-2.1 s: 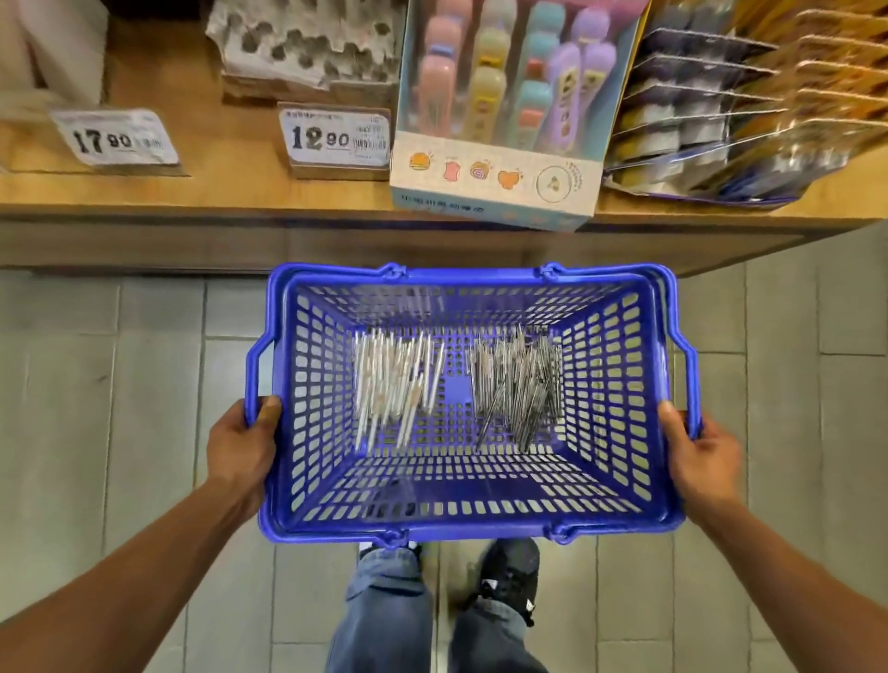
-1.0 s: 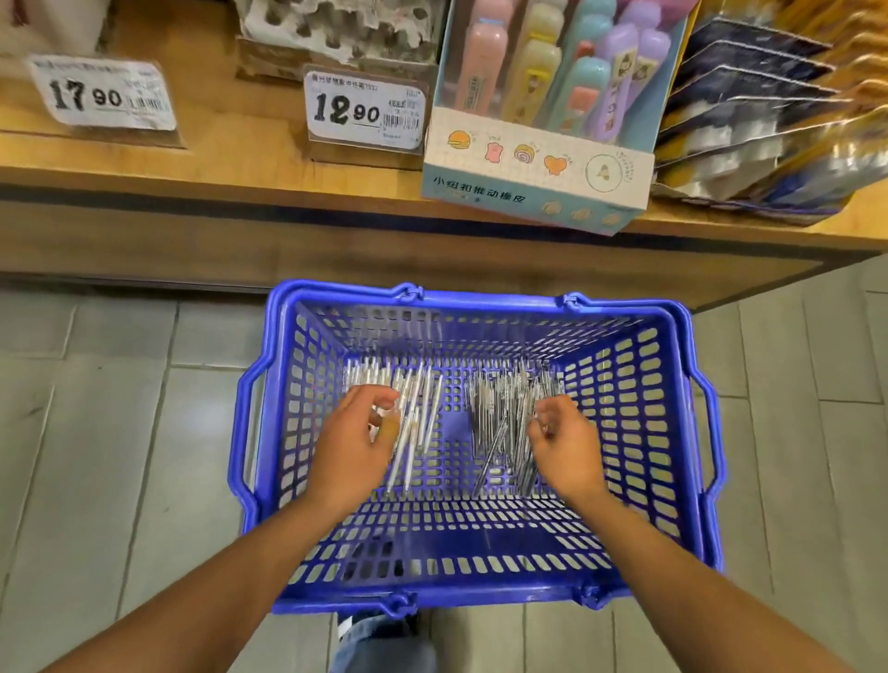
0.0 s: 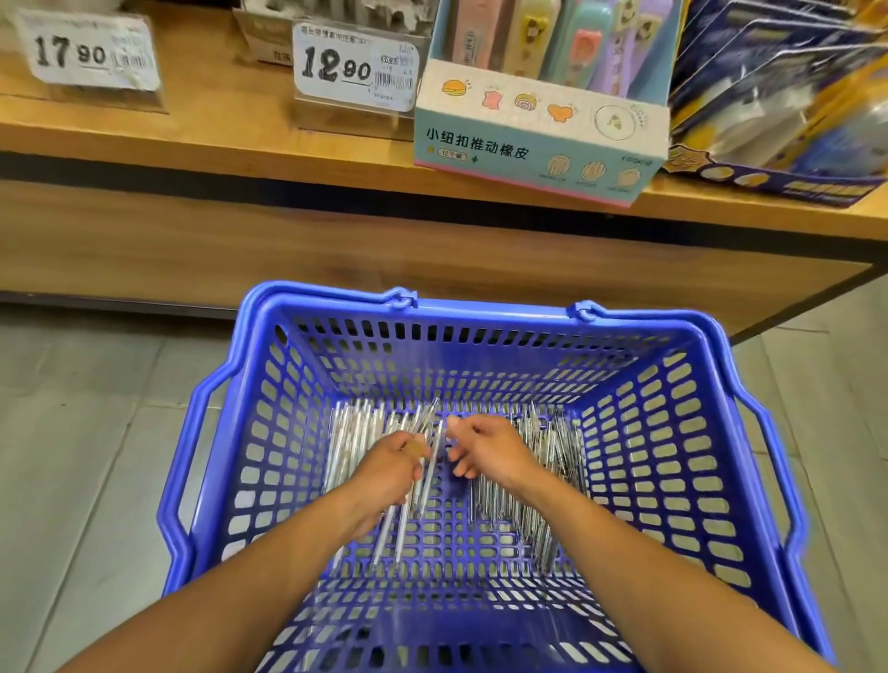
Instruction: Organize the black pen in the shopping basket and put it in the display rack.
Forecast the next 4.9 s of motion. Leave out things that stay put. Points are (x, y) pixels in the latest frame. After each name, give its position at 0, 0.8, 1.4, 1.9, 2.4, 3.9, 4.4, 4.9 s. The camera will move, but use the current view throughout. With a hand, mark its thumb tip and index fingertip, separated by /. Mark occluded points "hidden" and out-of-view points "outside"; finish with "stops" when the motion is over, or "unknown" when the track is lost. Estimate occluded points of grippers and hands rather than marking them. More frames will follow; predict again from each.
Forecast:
bunch of black pens: (527, 472) (394, 449) (395, 464) stops
left hand: (418, 439)/(432, 452) (417, 425)/(396, 426) (411, 429)/(394, 428) (413, 438)/(386, 427) (417, 438)/(396, 429) (415, 440)/(380, 425) (429, 428)/(378, 423) (423, 441)/(389, 430)
right hand: (447, 424)/(446, 441) (425, 448)/(426, 460) (488, 465)/(489, 474) (455, 458)/(462, 479) (413, 468)/(420, 476) (491, 466)/(498, 450) (429, 460)/(431, 450) (494, 460)/(496, 472)

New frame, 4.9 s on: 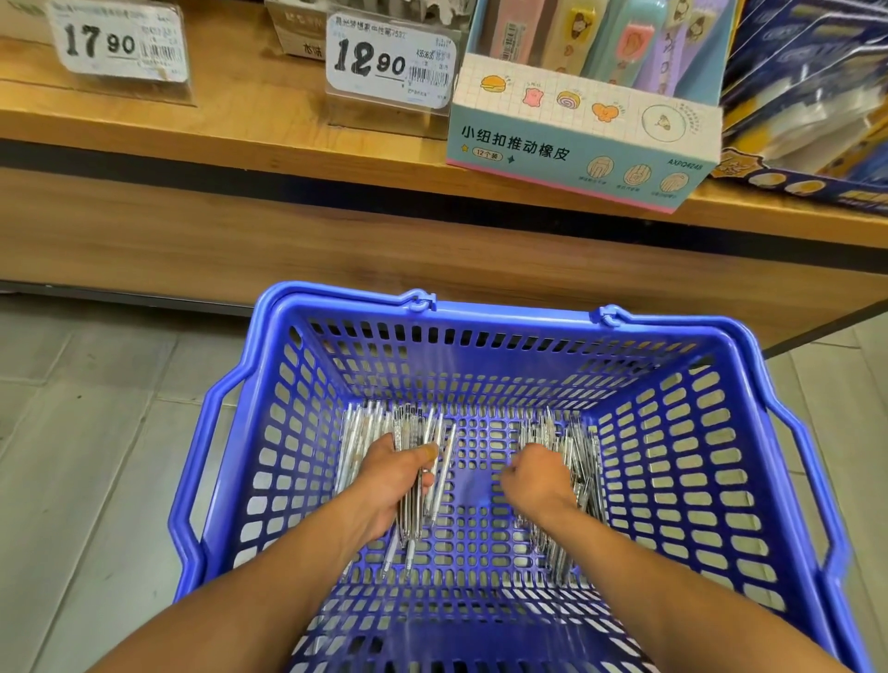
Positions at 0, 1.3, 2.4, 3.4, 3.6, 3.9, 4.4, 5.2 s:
left hand: (438, 448)/(402, 435) (434, 446)/(392, 426) (434, 447)/(418, 444) (457, 434)/(409, 422) (446, 437)/(389, 419) (433, 452)/(399, 435) (444, 458)/(403, 437) (444, 451)/(409, 430)
right hand: (509, 470)/(511, 482) (496, 466)/(499, 476) (438, 461)/(440, 469) (434, 472)/(441, 473) (416, 481)/(423, 475) (479, 461)/(484, 474) (512, 488)/(520, 492) (519, 488)/(520, 485)

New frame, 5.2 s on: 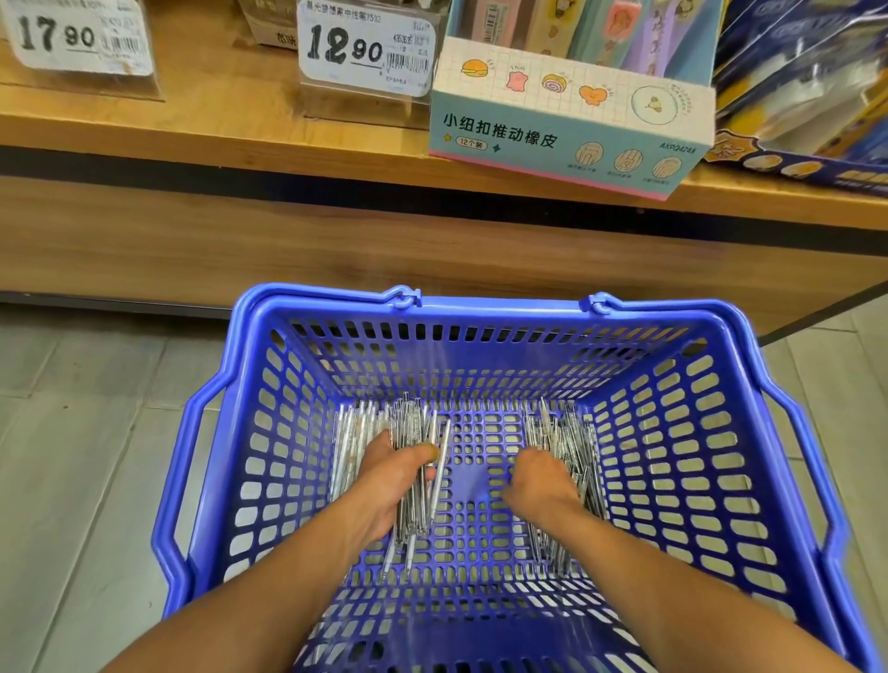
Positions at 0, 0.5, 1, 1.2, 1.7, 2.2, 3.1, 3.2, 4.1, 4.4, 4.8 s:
bunch of black pens: (411, 469) (414, 468) (418, 465) (416, 465) (404, 452) (406, 444) (416, 443) (418, 441) (419, 446) (423, 448) (427, 446)
left hand: (440, 450)/(404, 429) (449, 444)/(396, 424) (456, 453)/(402, 426) (446, 450)/(395, 426) (440, 432)/(381, 409) (438, 430)/(382, 407) (462, 427)/(408, 408) (462, 429)/(402, 404) (463, 433)/(408, 405) (468, 439)/(411, 405) (465, 449)/(427, 414)
right hand: (517, 484)/(518, 482) (474, 467)/(478, 463) (448, 407)/(449, 406) (427, 348)/(438, 361) (444, 327)/(456, 348) (522, 445)/(528, 438) (427, 448)/(432, 434) (433, 448)/(436, 439) (494, 422)/(495, 415) (448, 426)/(449, 420) (508, 437)/(512, 447)

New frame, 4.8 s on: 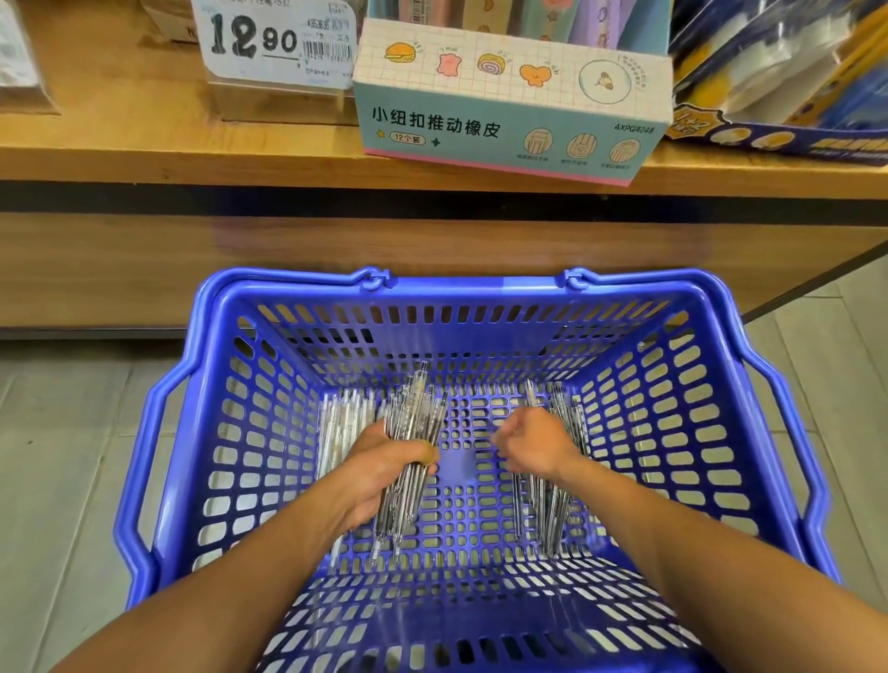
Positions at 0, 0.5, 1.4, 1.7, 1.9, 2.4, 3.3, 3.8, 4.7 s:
bunch of black pens: (409, 455) (405, 453) (233, 486) hidden hidden hidden hidden hidden hidden
left hand: (447, 457)/(408, 421) (444, 451)/(407, 417) (319, 513)/(317, 505) unknown
right hand: (493, 437)/(498, 447) (508, 455)/(516, 459) (629, 394)/(616, 418) unknown

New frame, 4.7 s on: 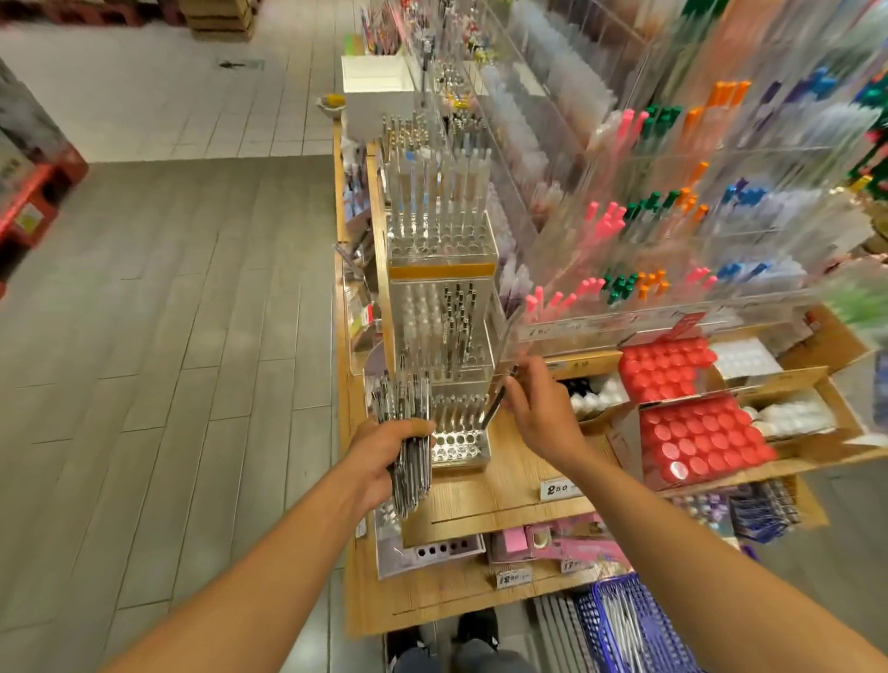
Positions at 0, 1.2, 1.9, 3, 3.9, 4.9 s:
bunch of black pens: (405, 441) (432, 457) (415, 460) (416, 460) (397, 458) (408, 468)
left hand: (436, 430)/(423, 429) (463, 448)/(441, 439) (453, 446)/(426, 437) (451, 449)/(428, 440) (429, 445)/(411, 437) (444, 457)/(423, 446)
right hand: (505, 378)/(506, 376) (466, 414)/(467, 424) (495, 367)/(496, 367) (469, 402)/(472, 398) (476, 380)/(480, 383) (478, 405)/(469, 405)

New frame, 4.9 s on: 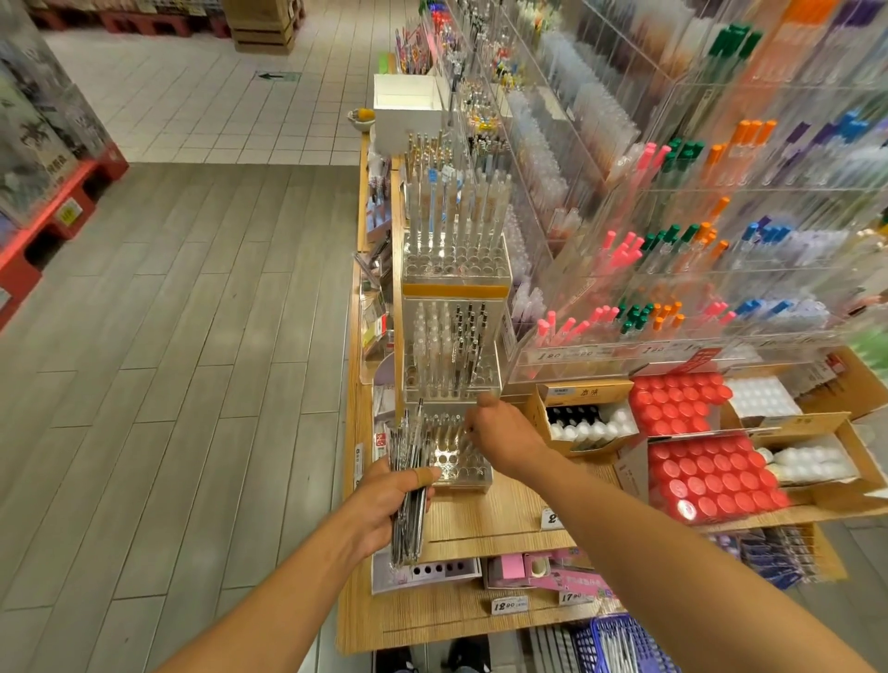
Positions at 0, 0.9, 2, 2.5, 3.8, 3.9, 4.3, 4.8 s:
bunch of black pens: (408, 486) (396, 473) (398, 474) (409, 473) (397, 473) (399, 473) (407, 477) (374, 483)
black pen with clear barrel: hidden hidden hidden hidden hidden hidden (432, 463) (447, 412)
left hand: (444, 478)/(424, 464) (428, 456)/(416, 452) (422, 471)/(416, 462) (438, 463)/(437, 454) (423, 472)/(422, 458) (425, 470)/(423, 459) (430, 471)/(435, 461) (398, 471)/(406, 470)
right hand: (483, 427)/(473, 425) (468, 382)/(480, 385) (449, 425)/(460, 425) (425, 419)/(432, 426) (444, 425)/(446, 420) (440, 424)/(443, 415) (431, 422)/(435, 423) (450, 399)/(457, 400)

